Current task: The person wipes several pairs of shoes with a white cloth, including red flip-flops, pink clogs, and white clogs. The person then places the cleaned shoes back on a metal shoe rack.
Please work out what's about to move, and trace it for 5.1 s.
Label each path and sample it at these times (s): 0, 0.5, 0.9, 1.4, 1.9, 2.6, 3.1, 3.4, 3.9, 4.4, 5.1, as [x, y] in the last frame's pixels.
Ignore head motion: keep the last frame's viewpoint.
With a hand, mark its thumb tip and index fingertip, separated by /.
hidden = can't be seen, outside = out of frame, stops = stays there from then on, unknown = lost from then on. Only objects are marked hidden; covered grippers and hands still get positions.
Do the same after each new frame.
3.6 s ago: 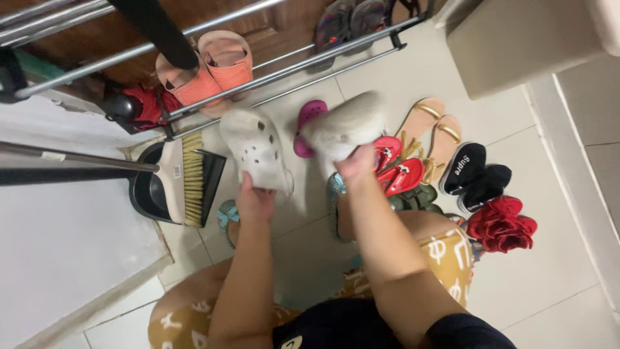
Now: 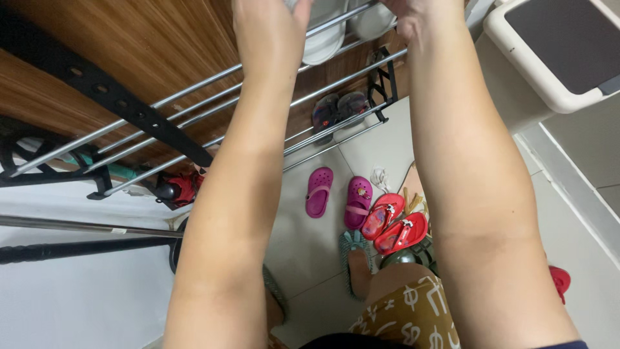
white clog: hidden [318, 19] [363, 59] [457, 140] [353, 140] [279, 140] [280, 158] [296, 131] [307, 113] [282, 122] [286, 108]
white clog: hidden hidden hidden [565, 114] [424, 110] [339, 123] [413, 112] [397, 87] [360, 92] [341, 99] [334, 90]

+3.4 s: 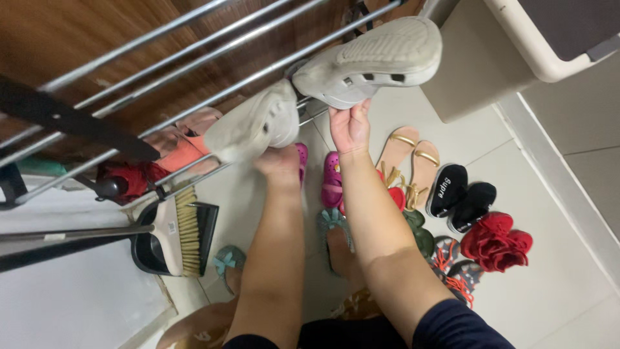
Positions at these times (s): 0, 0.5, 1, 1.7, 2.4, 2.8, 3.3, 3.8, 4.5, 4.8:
white clog: [254, 124] [269, 97] [240, 111] [244, 93] [228, 94] [221, 90] stops
white clog: [368, 63] [328, 69] [306, 79] [298, 68] [280, 69] [258, 61] stops
plain pink clog: [301, 162] [301, 162] [301, 162] [301, 162] [301, 162] [301, 162] [301, 162] [296, 156] [323, 115] [315, 69]
pink clog with cartoon charm: [332, 179] [332, 179] [332, 179] [332, 179] [332, 179] [332, 179] [332, 179] [332, 155] [375, 74] [369, 51]
left hand: [248, 131]/[255, 108] [267, 128]/[276, 111] [238, 140]/[246, 124] [243, 131]/[252, 122] [235, 131]/[253, 141] [244, 178]/[246, 182] [286, 169]/[290, 173] [294, 164]/[297, 166] [314, 143]/[303, 125] [314, 98]/[298, 82]
right hand: [358, 101]/[366, 83] [331, 106]/[331, 92] [304, 115]/[302, 103] [301, 109]/[299, 108] [289, 111]/[286, 118] [378, 129]/[376, 127] [349, 162]/[344, 163] [336, 168]/[334, 171] [392, 98]/[388, 87] [371, 75]/[373, 59]

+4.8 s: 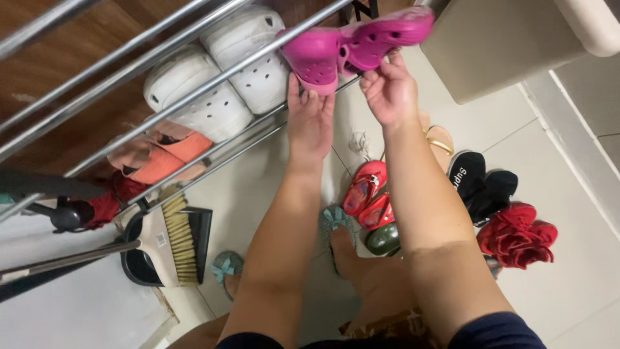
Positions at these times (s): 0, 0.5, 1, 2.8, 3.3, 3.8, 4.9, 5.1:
plain pink clog: [313, 58] [313, 42] [305, 49] [316, 34] [321, 42] [311, 84] stops
pink clog with cartoon charm: [386, 39] [363, 22] [349, 25] hidden hidden hidden hidden [347, 4]
red flip-flop: [378, 211] [378, 211] [378, 211] [378, 211] [378, 211] [378, 211] [391, 217] [396, 210]
left hand: [314, 93]/[295, 72] [325, 77]/[291, 70] [314, 80]/[288, 77] [301, 45]/[289, 9] [290, 35]/[286, 22] [294, 133]/[284, 100] [308, 263]/[301, 248] [325, 241]/[316, 219]
right hand: [383, 60]/[385, 39] [361, 46]/[377, 28] [355, 45]/[363, 33] unknown

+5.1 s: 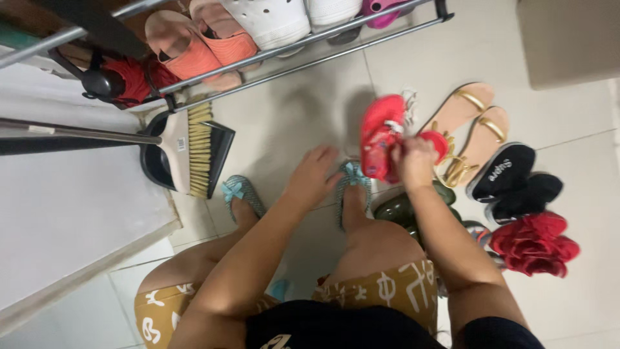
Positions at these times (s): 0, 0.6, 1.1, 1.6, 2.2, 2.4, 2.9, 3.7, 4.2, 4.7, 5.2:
red flip-flop: [381, 136] [216, 111] [128, 50] [174, 21] [177, 25] [164, 28] [159, 40] [152, 38] [158, 104] [204, 87] [219, 76]
red flip-flop: [428, 149] [289, 133] [174, 43] [186, 12] [200, 31] [194, 27] [177, 22] [215, 19] [233, 77] [248, 73] [257, 62]
left hand: [337, 176]/[334, 152] [241, 130]/[225, 112] [176, 75]/[153, 59] [194, 51]/[184, 27] [204, 55]/[173, 19] [184, 53]/[165, 23] [182, 72]/[164, 47] [183, 60]/[164, 54] [184, 124]/[171, 113] [225, 103]/[218, 95] [233, 88]/[224, 82]
right hand: [397, 149]/[401, 146] [300, 138]/[284, 123] [220, 72]/[199, 74] [218, 34]/[200, 38] [218, 37]/[205, 34] [212, 24]/[200, 23] [206, 49]/[190, 53] [221, 36]/[231, 24] [246, 90]/[250, 83] [253, 93]/[257, 85] [258, 83]/[259, 69]

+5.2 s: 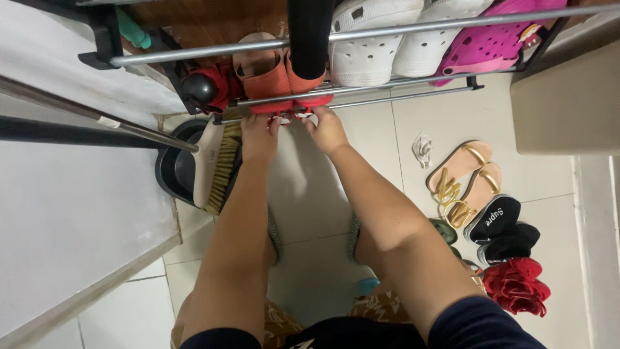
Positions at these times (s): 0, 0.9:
red flip-flop: [311, 103] [317, 123]
left hand: [279, 120]/[271, 114] [280, 170]/[277, 154]
right hand: [305, 120]/[308, 108] [343, 173]/[356, 124]

